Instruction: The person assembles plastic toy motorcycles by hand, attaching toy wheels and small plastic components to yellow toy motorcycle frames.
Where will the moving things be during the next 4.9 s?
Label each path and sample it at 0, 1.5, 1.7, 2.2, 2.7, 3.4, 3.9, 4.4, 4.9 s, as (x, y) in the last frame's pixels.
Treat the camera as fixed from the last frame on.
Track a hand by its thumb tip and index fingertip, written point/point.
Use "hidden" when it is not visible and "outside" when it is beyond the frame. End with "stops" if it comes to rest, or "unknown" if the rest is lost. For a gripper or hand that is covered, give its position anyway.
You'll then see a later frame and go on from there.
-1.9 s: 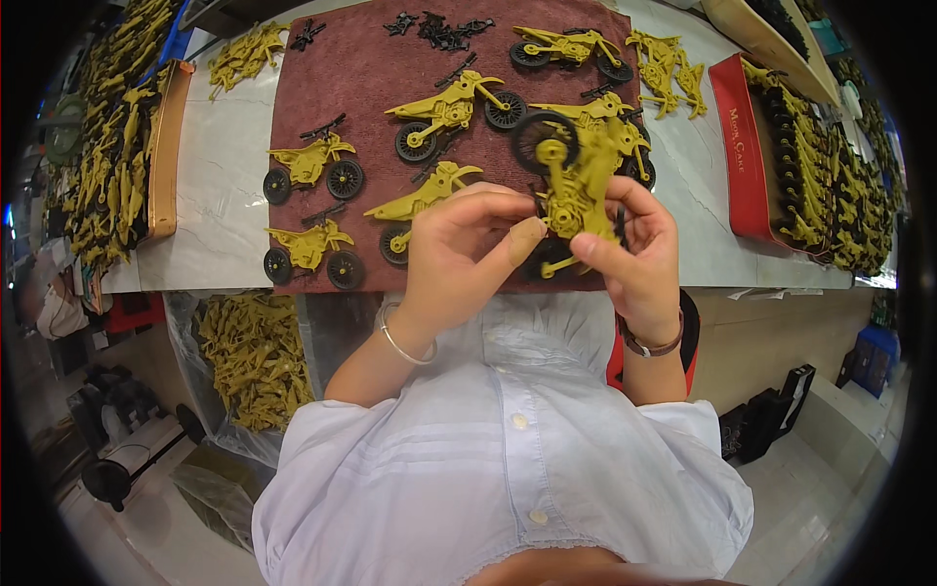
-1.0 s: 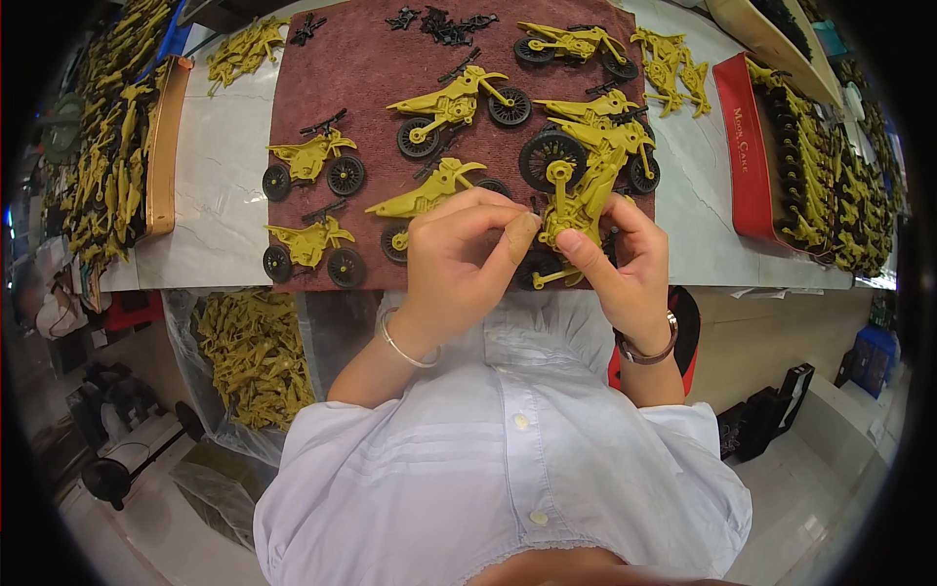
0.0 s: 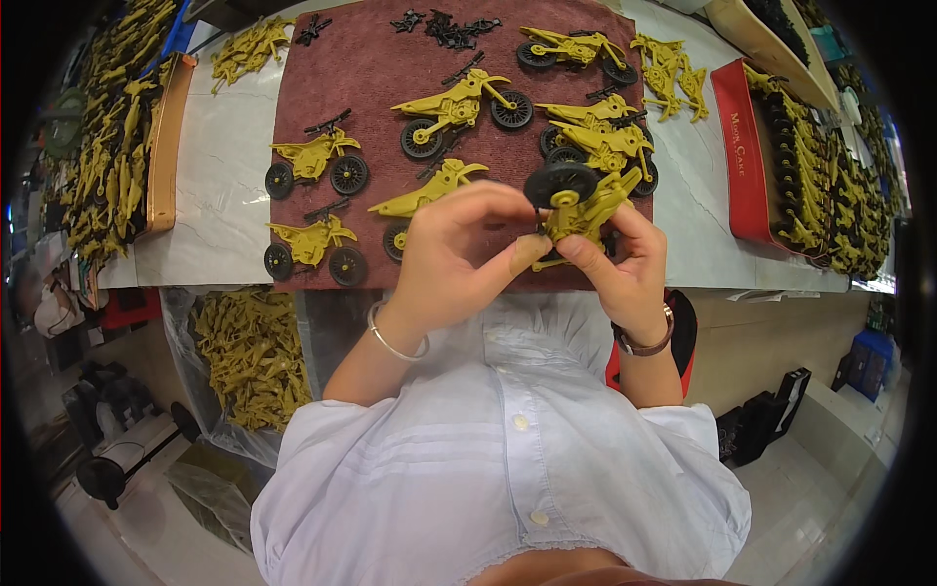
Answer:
yellow toy motorcycle: (583, 209) (571, 235) (567, 234) (543, 200) (355, 60) (344, 62) stops
yellow toy motorcycle: (315, 158) (315, 158) (315, 158) (315, 158) (315, 158) (312, 164) (421, 145) (521, 205) (534, 220)
yellow motorcycle frame half: hidden hidden hidden hidden (678, 82) (690, 104) (612, 127) (526, 195) (533, 215)
left hand: (542, 251)/(540, 207) (535, 265)/(545, 217) (539, 264)/(549, 215) (539, 242)/(532, 180) (348, 68)/(346, 50) (282, 166)/(272, 156) (343, 124)/(381, 114) (431, 159)/(486, 161) (509, 216)/(511, 181)
right hand: (561, 247)/(564, 207) (576, 255)/(625, 180) (579, 256)/(616, 180) (600, 215)/(598, 174) (667, 102)/(671, 96) (693, 121)/(708, 103) (665, 173)/(679, 137) (589, 235)/(576, 204) (582, 255)/(573, 226)

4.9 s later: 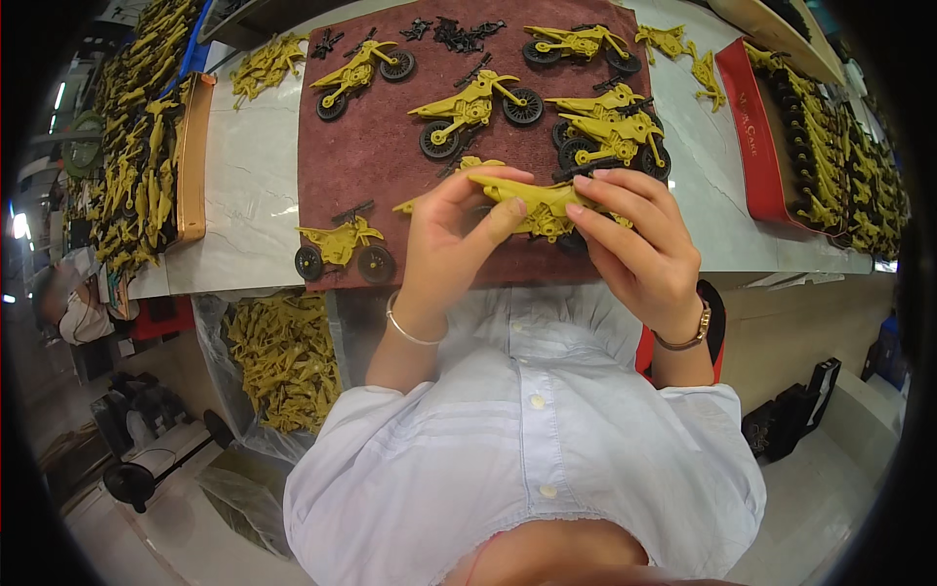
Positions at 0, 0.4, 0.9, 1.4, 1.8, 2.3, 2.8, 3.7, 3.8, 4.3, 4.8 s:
yellow toy motorcycle: (548, 208) (573, 218) (584, 177) (575, 190) (575, 188) (579, 188) (558, 215) (566, 233) (567, 232) (338, 118) (333, 129)
yellow motorcycle frame half: (545, 202) (566, 223) hidden hidden hidden hidden hidden hidden hidden hidden hidden
yellow motorcycle frame half: (706, 76) (706, 76) (706, 76) (706, 76) (706, 76) (706, 76) (706, 76) (706, 76) (706, 76) (706, 76) (710, 134)
left hand: (522, 205)/(523, 172) (544, 226)/(547, 190) (559, 222)/(555, 191) (551, 223)/(547, 218) (555, 224)/(548, 211) (546, 226)/(534, 169) (537, 221)/(531, 172) (568, 266)/(561, 214) (569, 268)/(561, 214) (341, 122)/(331, 90) (317, 240)/(309, 211)
right hand: (597, 240)/(585, 211) (594, 249)/(604, 186) (606, 207)/(611, 162) (592, 226)/(597, 176) (588, 223)/(603, 173) (589, 224)/(600, 176) (567, 246)/(578, 194) (586, 255)/(615, 189) (586, 250)/(616, 188) (700, 106)/(719, 81) (717, 153)/(729, 151)

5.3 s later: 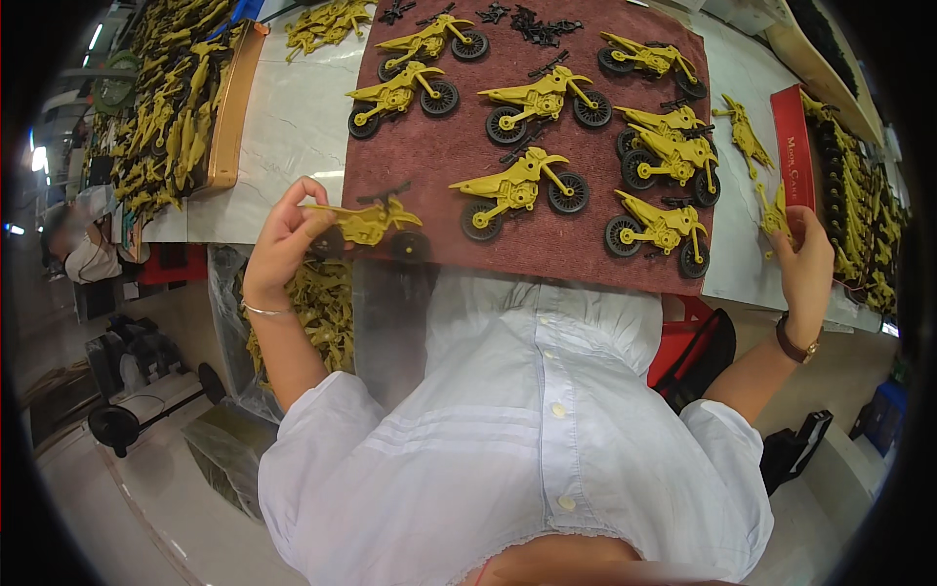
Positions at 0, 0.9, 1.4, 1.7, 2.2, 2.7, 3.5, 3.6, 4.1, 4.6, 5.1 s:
yellow toy motorcycle: (366, 226) (598, 217) (607, 212) (622, 226) (635, 194) (634, 212) (639, 212) (639, 213) (638, 217) (643, 221) (644, 221)
yellow motorcycle frame half: (772, 214) (620, 211) (627, 208) (639, 229) hidden hidden hidden hidden hidden hidden hidden
left hand: (328, 215)/(321, 214) (536, 164)/(579, 167) (591, 223)/(588, 178) (599, 238)/(600, 195) (600, 233)/(596, 189) (595, 242)/(590, 230) (592, 236)/(594, 226) (594, 238)/(596, 227) (593, 232)/(593, 231) (587, 245)/(587, 242) (617, 259)/(601, 203)
right hand: (783, 232)/(791, 212) (645, 241)/(645, 215) (649, 243)/(662, 212) (644, 246)/(663, 189) (654, 231)/(672, 186) (629, 244)/(634, 205) (626, 244)/(635, 208) (626, 243)/(636, 207) (621, 249)/(631, 213) (625, 253)/(639, 219) (621, 260)/(643, 218)

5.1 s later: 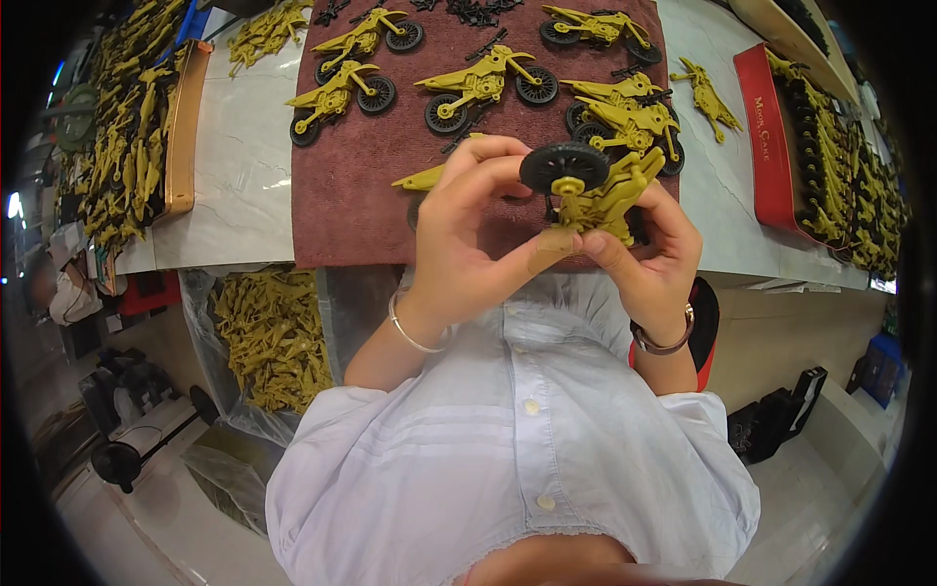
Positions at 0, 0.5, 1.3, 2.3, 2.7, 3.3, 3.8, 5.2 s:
yellow toy motorcycle: (597, 198) (590, 202) (561, 225) (579, 199) (571, 206) (571, 231) (492, 200) (491, 141)
yellow toy motorcycle: (439, 171) (439, 171) (439, 171) (439, 171) (439, 171) (439, 171) (439, 171) (530, 102)
yellow toy motorcycle: (482, 79) (482, 79) (482, 79) (482, 79) (482, 79) (482, 79) (482, 79) (511, 71)
yellow toy motorcycle: hidden hidden hidden hidden (574, 250) (574, 250) (620, 205) (625, 197)
yellow toy motorcycle: (630, 125) (630, 125) (630, 125) (630, 125) (630, 125) (630, 125) (630, 125) (654, 165)
left hand: (571, 242)/(548, 183) (568, 244)/(560, 194) (539, 223)/(537, 171) (565, 236)/(559, 188) (557, 244)/(556, 184) (560, 271)/(570, 201) (488, 235)/(492, 177) (479, 176)/(483, 67)
right hand: (576, 242)/(596, 194) (577, 241)/(593, 203) (568, 245)/(583, 196) (608, 213)/(621, 164) (600, 237)/(629, 150) (634, 234)/(624, 196) (632, 220)/(672, 177) (659, 212)/(673, 152)

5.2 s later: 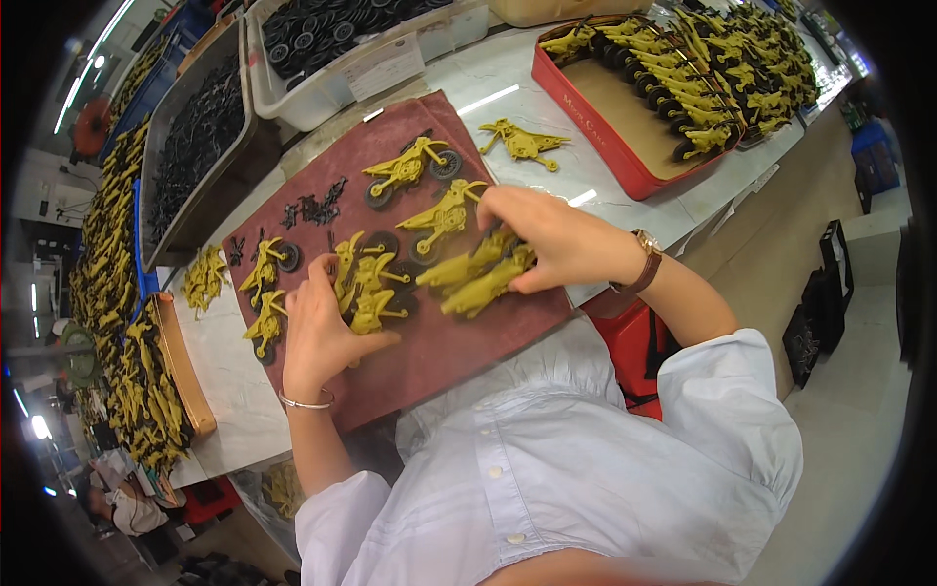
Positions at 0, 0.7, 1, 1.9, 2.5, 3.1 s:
yellow toy motorcycle: (373, 309) (378, 315) (377, 316) (378, 314) (377, 330) (382, 330)
yellow toy motorcycle: (370, 275) (377, 277) (376, 276) (379, 281) (382, 297) (384, 297)
yellow toy motorcycle: (356, 252) (371, 245) (370, 244) (369, 251) (377, 263) (381, 259)
yellow toy motorcycle: (490, 284) (602, 70) (593, 74) hidden hidden hidden
yellow toy motorcycle: (468, 264) (592, 51) (582, 55) hidden hidden hidden
yellow toy motorcycle: (445, 217) (445, 217) (445, 217) (450, 213) (408, 181) (404, 186)
left hand: (382, 336)/(337, 263) (393, 326)/(348, 261) (392, 327)/(346, 260) (384, 322)/(346, 266) (391, 341)/(346, 279) (393, 342)/(360, 278)
right hand: (517, 280)/(492, 229) (627, 73)/(607, 37) (611, 80)/(586, 41) (474, 219)/(462, 172) (436, 189)/(426, 128) (439, 203)/(413, 151)

